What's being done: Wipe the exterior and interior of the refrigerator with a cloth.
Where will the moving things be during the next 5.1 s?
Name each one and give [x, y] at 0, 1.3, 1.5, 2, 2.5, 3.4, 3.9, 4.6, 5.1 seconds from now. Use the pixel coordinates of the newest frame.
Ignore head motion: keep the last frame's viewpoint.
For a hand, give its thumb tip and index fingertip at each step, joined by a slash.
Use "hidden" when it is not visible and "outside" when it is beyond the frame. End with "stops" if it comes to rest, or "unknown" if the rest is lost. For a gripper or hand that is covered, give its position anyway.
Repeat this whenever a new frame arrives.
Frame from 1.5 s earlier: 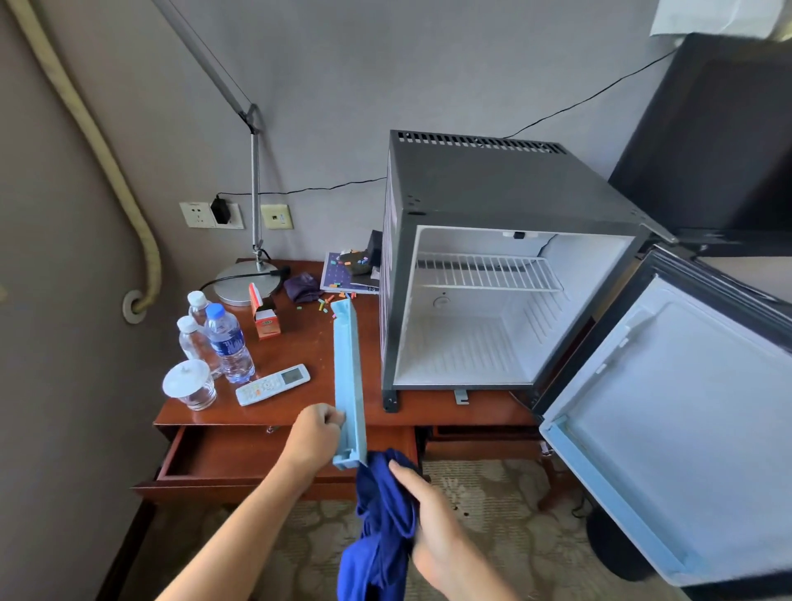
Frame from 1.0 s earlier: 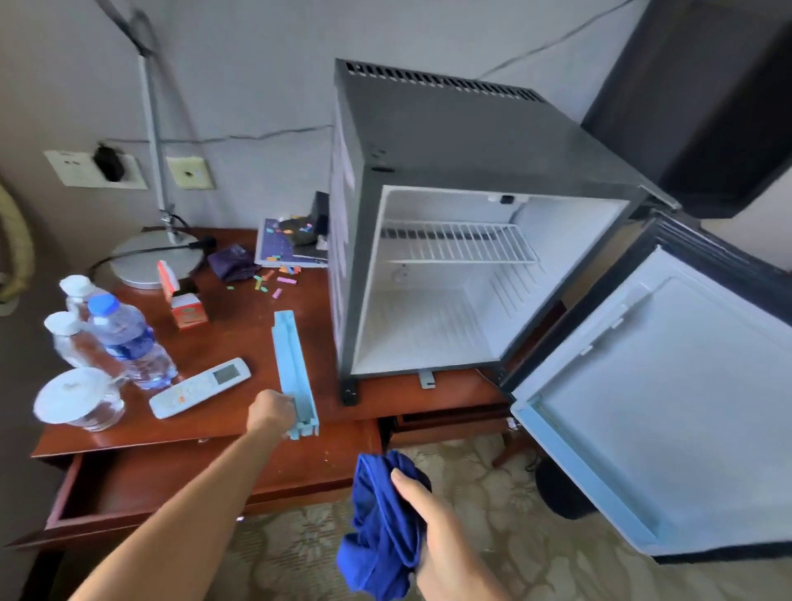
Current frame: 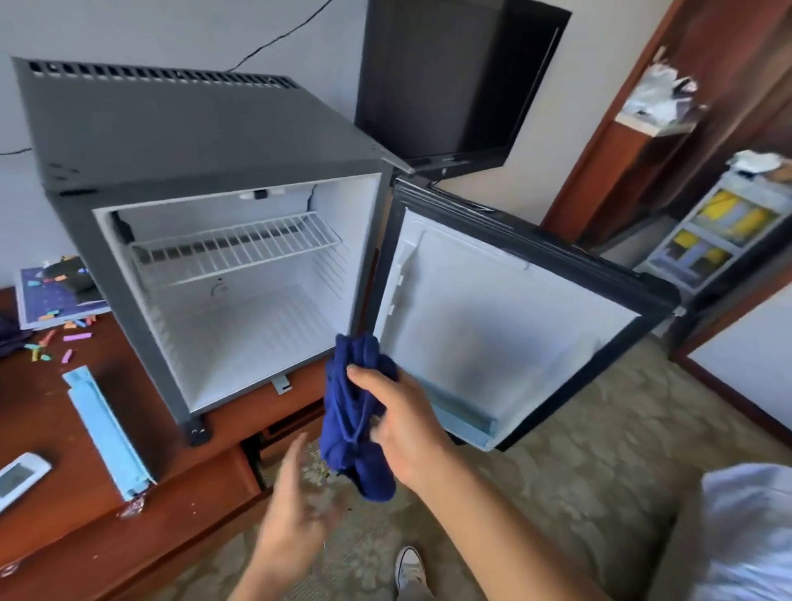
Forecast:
dark blue cloth: [355, 415] [488, 293] [493, 286] [538, 211] [530, 278] [556, 247] [454, 247] [420, 327] [435, 345]
mini fridge door: [501, 316] [536, 290] [511, 272] [496, 256] [504, 258] [499, 258] [497, 248] [503, 257] [505, 254]
left hand: [346, 503]/[326, 447] [481, 206]/[494, 187] [506, 183]/[486, 198] [501, 178]/[477, 196] [504, 176]/[480, 195] [500, 175]/[477, 197] [494, 172]/[467, 190] [495, 176]/[471, 198] [496, 175]/[468, 196]
right hand: [346, 376]/[339, 364] [498, 282]/[507, 262] [511, 283]/[517, 256] [525, 197]/[531, 210] [524, 271]/[554, 279] [563, 241]/[580, 245] [445, 264]/[447, 246] [414, 349]/[420, 318] [441, 351]/[459, 349]

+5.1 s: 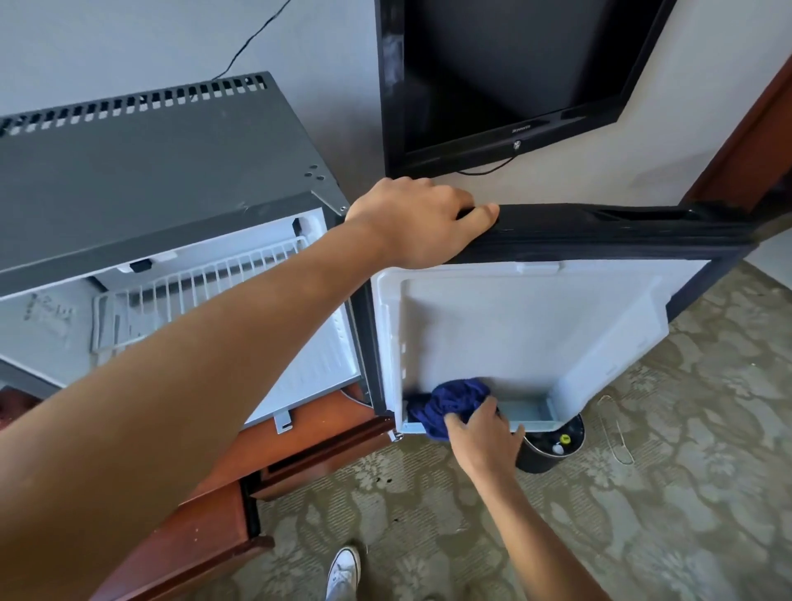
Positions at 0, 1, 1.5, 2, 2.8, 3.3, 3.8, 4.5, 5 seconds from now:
dark blue cloth: [448, 405] [496, 397] [467, 403] [721, 433] [540, 495] [476, 492] [604, 445] [672, 351] [590, 405]
mini fridge door: [520, 320] [523, 318] [515, 330] [512, 343] [541, 347] [547, 350] [523, 345] [501, 338] [512, 343]
left hand: [494, 199]/[458, 230] [500, 199]/[460, 228] [497, 202]/[462, 228] [686, 210]/[618, 221] [726, 237]/[625, 251] [732, 246]/[631, 258] [611, 434]/[573, 400] [667, 302]/[666, 322] [575, 392]/[586, 409]
right hand: [453, 417]/[484, 411] [491, 420]/[520, 404] [486, 410]/[500, 386] outside [561, 427]/[552, 434] [501, 469]/[502, 461] [604, 415]/[598, 403] [642, 208]/[651, 252] [648, 223]/[653, 259]

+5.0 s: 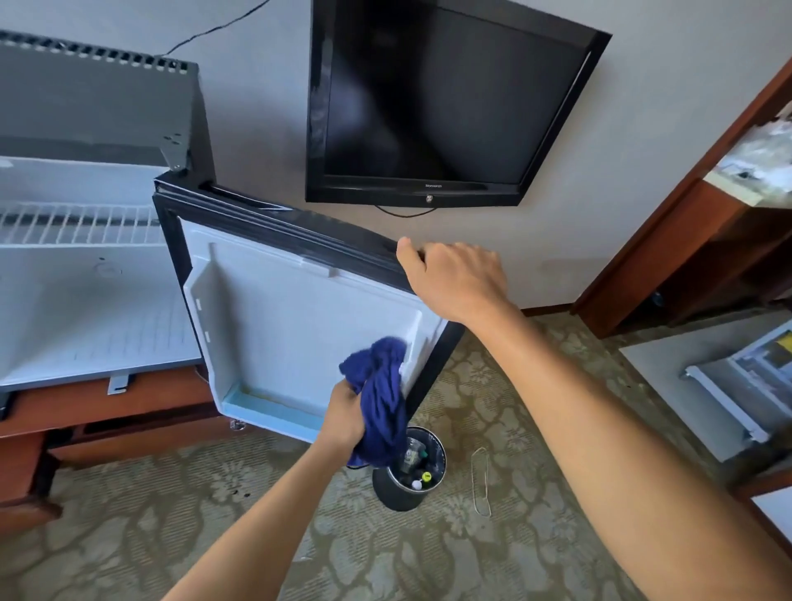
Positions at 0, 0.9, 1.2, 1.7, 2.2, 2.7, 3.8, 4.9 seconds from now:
dark blue cloth: [381, 399] [369, 401] [368, 407] [365, 393] [343, 459] [394, 456] [241, 427] [288, 405]
mini fridge door: [303, 316] [298, 317] [295, 318] [297, 319] [298, 331] [304, 329] [315, 305] [324, 313]
left hand: [376, 388]/[373, 399] [375, 350]/[356, 386] [375, 352]/[359, 383] [375, 354]/[352, 389] [345, 429]/[332, 456] [387, 443]/[380, 440] [228, 419]/[239, 414] [303, 403]/[290, 437]
right hand: [405, 237]/[426, 275] [399, 248]/[420, 277] [397, 252]/[419, 277] [399, 253]/[421, 277] [396, 257]/[418, 284] [395, 256]/[422, 286] [401, 237]/[433, 265] [405, 235]/[431, 261]

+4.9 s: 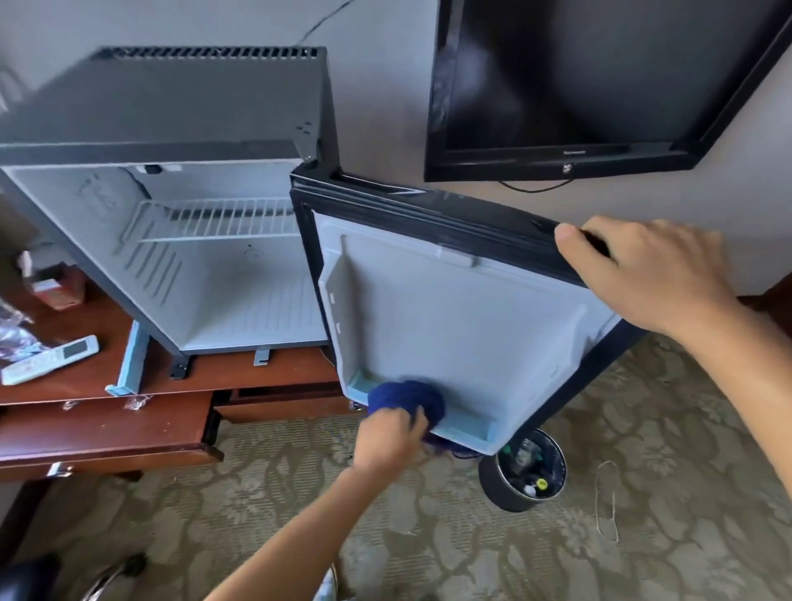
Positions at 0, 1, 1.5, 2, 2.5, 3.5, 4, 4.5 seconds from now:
dark blue cloth: [406, 403] [314, 327] [308, 367] [301, 342] [265, 219] [273, 358] [297, 382] [341, 409]
mini fridge door: [452, 316] [452, 283] [445, 277] [441, 281] [435, 277] [444, 281] stops
left hand: [420, 403]/[407, 436] [361, 324]/[374, 354] [352, 393]/[338, 393] [309, 303]/[342, 329] [285, 188]/[317, 232] [312, 323]/[332, 356] [335, 369]/[353, 375] [372, 413]/[396, 414]
right hand: [564, 226]/[594, 257] [361, 152]/[415, 192] [368, 155]/[421, 195] [369, 156]/[425, 195] [369, 151]/[421, 192] [377, 152]/[413, 202] [383, 154]/[412, 201] [379, 158]/[404, 198]

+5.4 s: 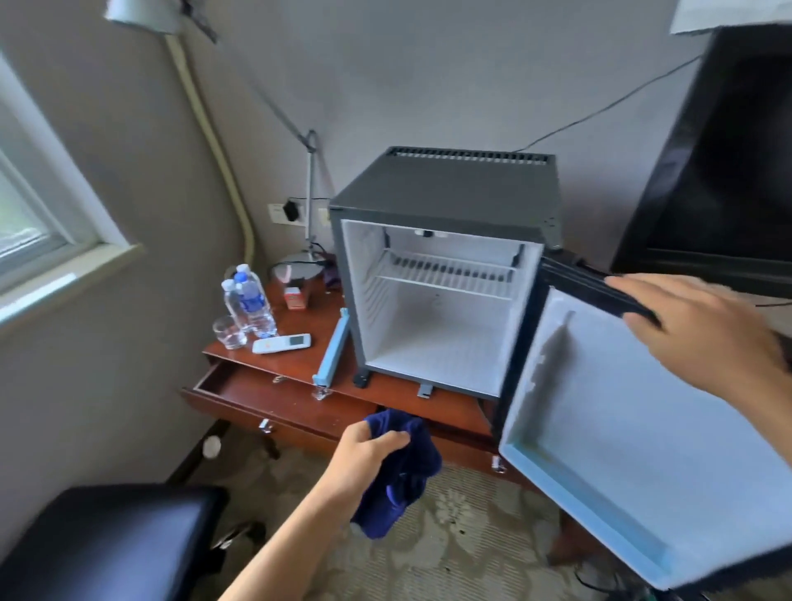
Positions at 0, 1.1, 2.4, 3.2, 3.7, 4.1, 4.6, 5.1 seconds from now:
dark blue cloth: [398, 471] [344, 412] [404, 332] [394, 348] [443, 359] [449, 388] [419, 358] [381, 329]
mini fridge door: [650, 427] [501, 374] stops
left hand: [405, 435]/[406, 440] [299, 428]/[311, 390] [374, 383]/[378, 364] [377, 373]/[384, 354] [411, 364]/[413, 347] [408, 363]/[411, 345] [388, 388]/[393, 361] [364, 250]/[366, 216]
right hand: [635, 310]/[617, 278] [374, 397]/[365, 392] [384, 333]/[399, 326] [388, 363]/[393, 352] [437, 334]/[470, 331] [454, 372]/[468, 368] [412, 355]/[416, 346] [391, 314]/[387, 309]

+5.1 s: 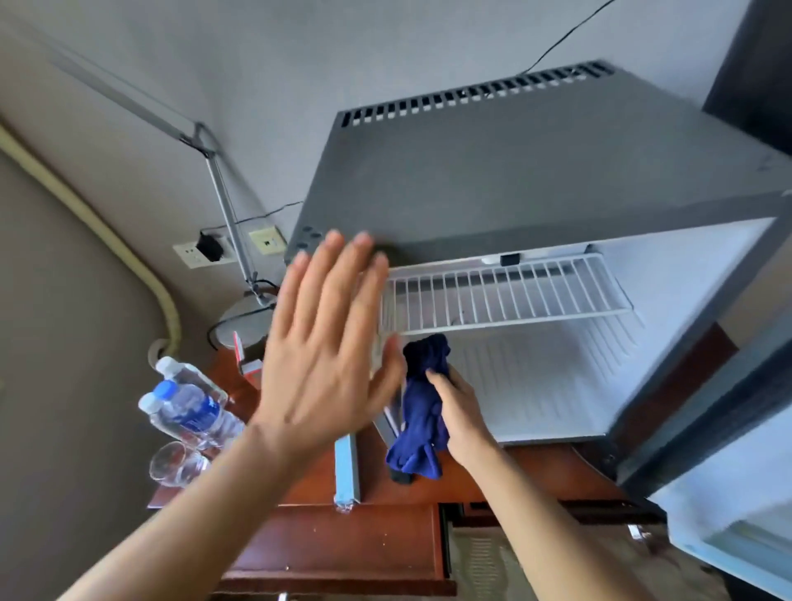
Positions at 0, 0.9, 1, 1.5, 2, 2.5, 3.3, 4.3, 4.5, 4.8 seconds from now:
dark blue cloth: [421, 406] [374, 422] [377, 416] [403, 393] [389, 348] [374, 366] [542, 344] [515, 373] [571, 325] [607, 300]
left hand: [389, 326]/[369, 258] [427, 253]/[427, 167] [427, 253]/[427, 167] [431, 255]/[429, 171] [397, 211]/[424, 176] [396, 209]/[424, 172] [397, 209]/[413, 175] [454, 311]/[519, 301] [537, 269]/[561, 271] [665, 211]/[653, 205]
right hand: [425, 377]/[417, 371] [386, 349]/[380, 333] [393, 310]/[378, 312] [403, 349]/[396, 348] [386, 289]/[371, 291] [364, 289]/[358, 300] [559, 279]/[582, 284] [525, 354]/[473, 303] [618, 134]/[589, 129] [599, 153]/[571, 126]

